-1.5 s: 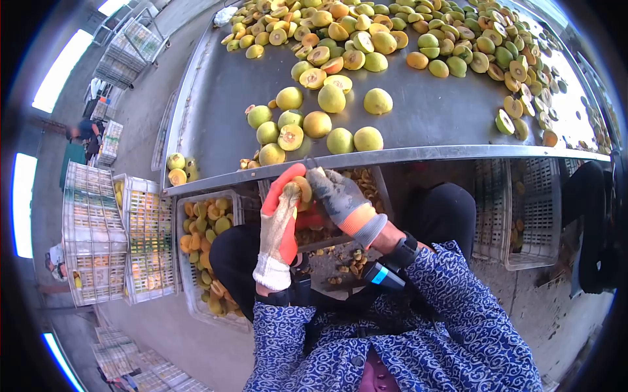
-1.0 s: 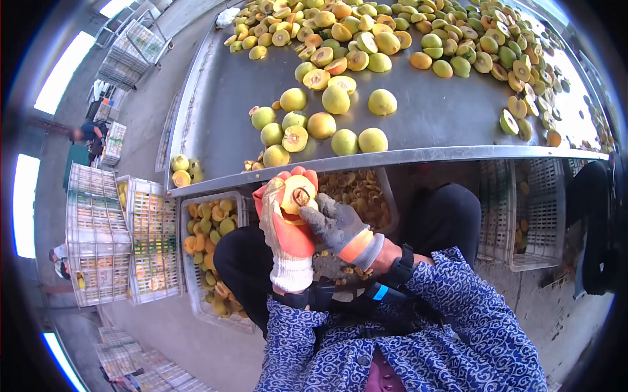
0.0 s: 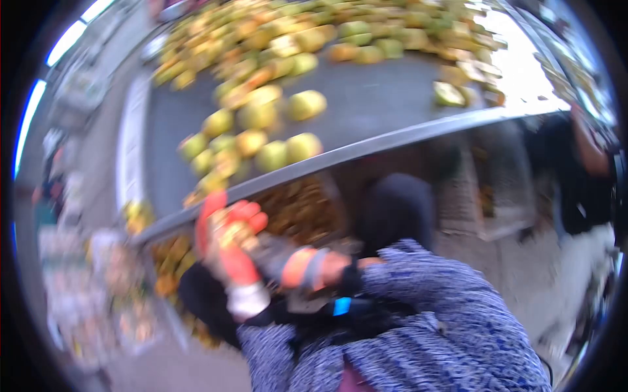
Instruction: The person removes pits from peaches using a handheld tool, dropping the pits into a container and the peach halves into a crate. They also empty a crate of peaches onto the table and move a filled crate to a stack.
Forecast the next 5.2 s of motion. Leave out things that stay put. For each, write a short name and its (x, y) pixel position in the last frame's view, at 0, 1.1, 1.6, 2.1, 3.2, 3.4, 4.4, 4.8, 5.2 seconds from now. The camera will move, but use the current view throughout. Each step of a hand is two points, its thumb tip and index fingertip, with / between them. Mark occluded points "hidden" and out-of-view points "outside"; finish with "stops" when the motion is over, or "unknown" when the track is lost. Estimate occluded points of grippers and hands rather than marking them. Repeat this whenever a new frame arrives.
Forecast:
yellow peach half: (237, 235) (234, 186) hidden hidden hidden hidden hidden hidden hidden
wooden-handled pitting tool: hidden (243, 200) hidden hidden (313, 112) (319, 110) (267, 134) (275, 137) (275, 137)
white plastic crate of pitted peach halves: (179, 279) (179, 279) (179, 279) (179, 279) (179, 279) (179, 279) (200, 287) (210, 283) (211, 286)
left hand: (212, 211)/(218, 197) (235, 175)/(239, 142) unknown
right hand: (243, 253)/(236, 252) (252, 215)/(248, 225) unknown

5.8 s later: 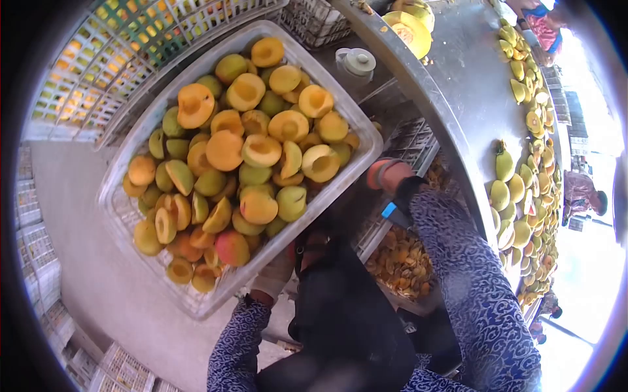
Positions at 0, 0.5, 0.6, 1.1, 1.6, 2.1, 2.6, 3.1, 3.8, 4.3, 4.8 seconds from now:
wooden-handled pitting tool: (508, 260) (508, 260) (508, 260) (508, 260) (508, 260) (508, 260) (508, 260) (508, 260) (508, 260) (499, 268) (518, 302)
white plastic crate of pitted peach halves: (240, 165) (240, 165) (240, 165) (240, 165) (228, 164) (241, 176) (236, 178) (238, 173) (248, 172) stops
left hand: (293, 244)/(293, 232) (289, 221)/(287, 207) (286, 223)/(285, 207) (211, 340)/(209, 323) (139, 247)/(121, 241) (135, 251)/(125, 245) (132, 254)/(119, 249) (132, 254)/(119, 249) (134, 240)/(116, 226) (120, 320)/(97, 311) (552, 208)/(561, 182)
right hand: (373, 187)/(370, 179) (351, 161)/(352, 149) (358, 155)/(360, 144) (395, 143)/(396, 136) (322, 76)/(328, 67) (328, 86)/(334, 85) (336, 101)/(334, 95) (326, 90)/(327, 86) (514, 298)/(527, 282) (508, 249)/(508, 248) (532, 287)/(524, 278)

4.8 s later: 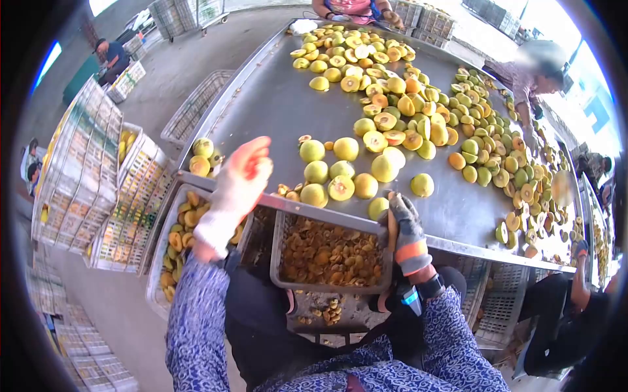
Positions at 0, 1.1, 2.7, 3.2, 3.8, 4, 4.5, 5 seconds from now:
wooden-handled pitting tool: (391, 221) (408, 206) hidden (386, 245) (374, 256) (372, 257) (371, 256) (363, 254)
yellow-green peach half: (312, 151) (342, 146) hidden (332, 232) (343, 241) stops
left hand: (263, 165)/(262, 145) (330, 150)/(337, 135) unknown
right hand: (398, 196)/(388, 198) (383, 223)/(380, 208) unknown

